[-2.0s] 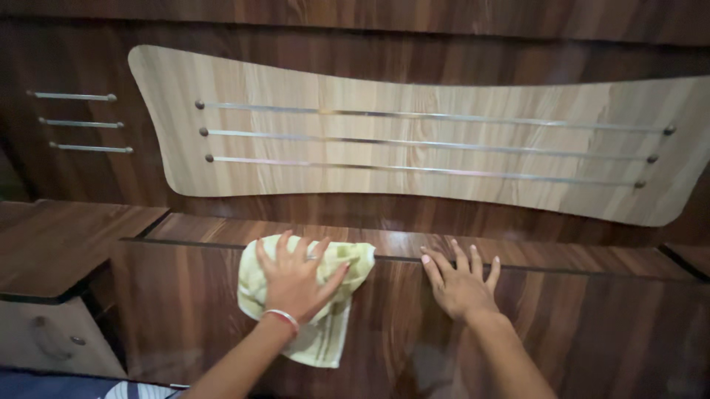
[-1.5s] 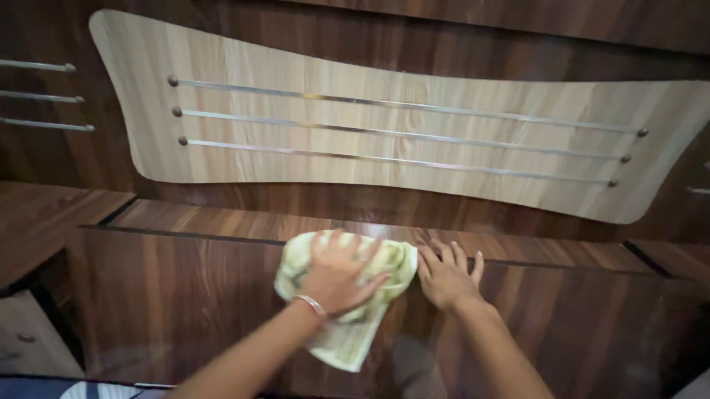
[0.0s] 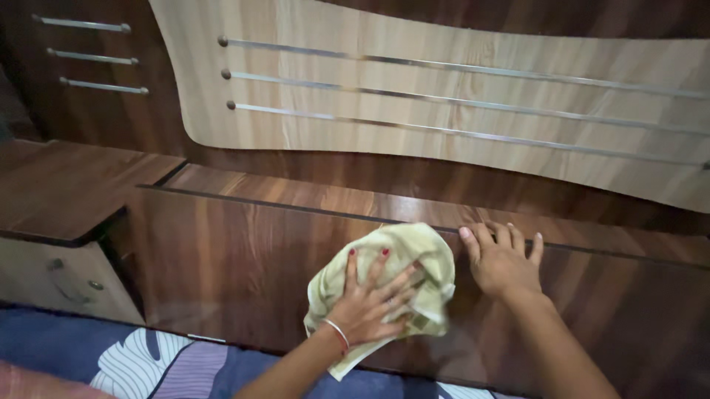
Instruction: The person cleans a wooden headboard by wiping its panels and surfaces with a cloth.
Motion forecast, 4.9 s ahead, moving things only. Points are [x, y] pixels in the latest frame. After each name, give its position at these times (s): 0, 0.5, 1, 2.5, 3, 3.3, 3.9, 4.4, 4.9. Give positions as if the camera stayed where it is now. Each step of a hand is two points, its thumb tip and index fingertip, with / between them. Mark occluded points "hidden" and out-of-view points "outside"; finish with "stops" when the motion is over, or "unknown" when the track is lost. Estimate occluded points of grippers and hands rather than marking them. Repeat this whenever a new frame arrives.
pale yellow cloth: [383, 288] [313, 271] [329, 239] [415, 285] [273, 238] [281, 245] [284, 253] [281, 250] [396, 281]
left hand: [406, 325]/[407, 291] [340, 269]/[318, 232] [355, 243]/[338, 202] [443, 312]/[436, 276] [316, 241]/[296, 217] [321, 220]/[297, 210] [325, 212]/[307, 212] [321, 211]/[312, 179] [441, 234]/[425, 192]
right hand: [466, 237]/[473, 225] [475, 241]/[485, 228] [469, 243]/[479, 231] [476, 239]/[484, 227] [470, 242]/[480, 229] [472, 244]/[480, 234] [477, 244]/[487, 234] [442, 261]/[450, 229] [436, 259]/[451, 215]

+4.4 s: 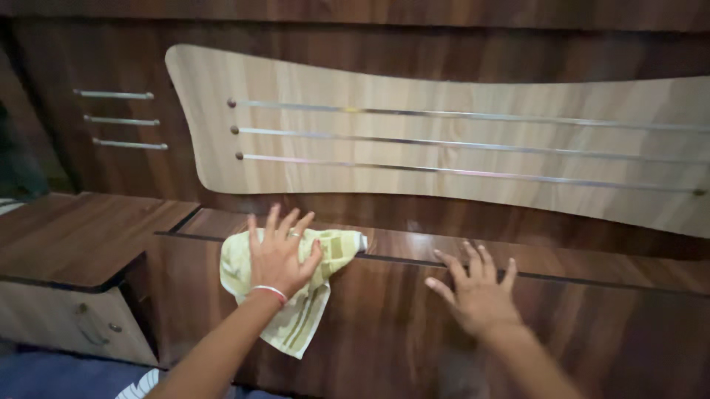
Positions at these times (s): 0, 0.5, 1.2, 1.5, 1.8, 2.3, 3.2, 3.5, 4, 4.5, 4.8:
pale yellow cloth: [284, 282] [390, 306] [399, 304] [405, 286] [444, 292] [455, 295] [512, 300] [436, 293] [458, 298] [386, 296] [446, 306]
left hand: [318, 244]/[310, 216] [429, 261]/[412, 223] [340, 256]/[343, 237] [320, 235]/[316, 202] [309, 236]/[315, 209] [313, 237]/[308, 248] [314, 239]/[319, 218] [313, 241]/[318, 222] [308, 245]/[314, 213] [309, 244]/[315, 216] [312, 244]/[318, 220]
right hand: [432, 285]/[440, 255] [425, 284]/[437, 243] [356, 303]/[389, 245] [370, 291]/[401, 238] [408, 297]/[445, 245] [420, 293]/[438, 243] [486, 298]/[501, 250] [394, 304]/[420, 244] [431, 315]/[439, 256] [354, 311]/[365, 240] [426, 314]/[428, 252]

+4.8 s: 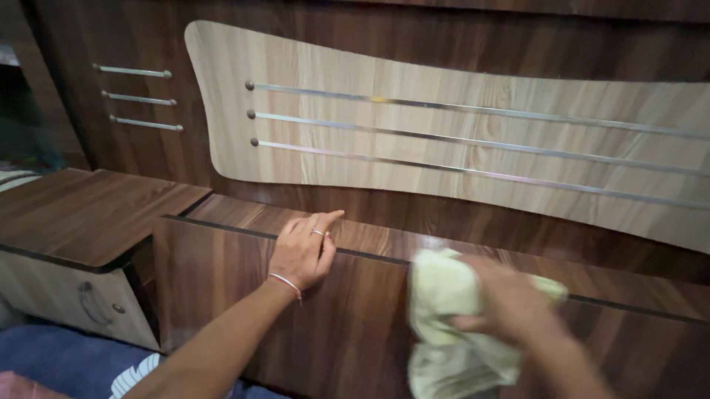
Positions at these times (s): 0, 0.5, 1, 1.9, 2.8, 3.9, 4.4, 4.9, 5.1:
pale yellow cloth: [472, 321] [490, 323] [548, 333] [419, 299] [500, 328] [514, 334] [460, 308] [622, 336] [478, 303]
left hand: [328, 239]/[336, 212] [325, 239]/[334, 215] [330, 236]/[338, 211] [329, 235]/[339, 201] [395, 276]/[402, 247] stops
right hand: [449, 327]/[455, 258] [448, 324]/[482, 254] [520, 329]/[539, 273] [407, 329]/[382, 255] [432, 319]/[453, 262] [484, 327]/[484, 280] [416, 303]/[429, 259] [561, 289]/[615, 271] [436, 293]/[463, 261]

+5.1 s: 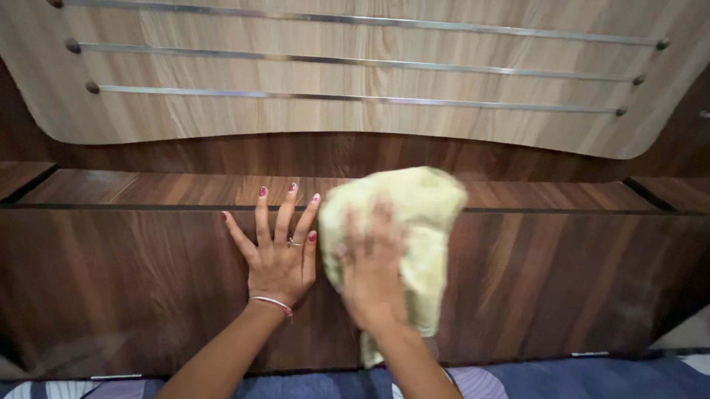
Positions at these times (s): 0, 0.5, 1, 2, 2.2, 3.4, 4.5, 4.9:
pale yellow cloth: [397, 246] [563, 261] [417, 249] [460, 255] [398, 251] [443, 239] [505, 259] [374, 256]
left hand: [311, 233]/[314, 199] [307, 237]/[309, 203] [305, 233]/[309, 199] [305, 232]/[306, 197] [304, 234]/[305, 199] stops
right hand: [354, 245]/[377, 206] [511, 249]/[543, 206] [393, 273]/[383, 229] [411, 256]/[439, 197] [340, 251]/[371, 197] [426, 282]/[415, 219] [472, 258]/[507, 200] [342, 279]/[339, 203]

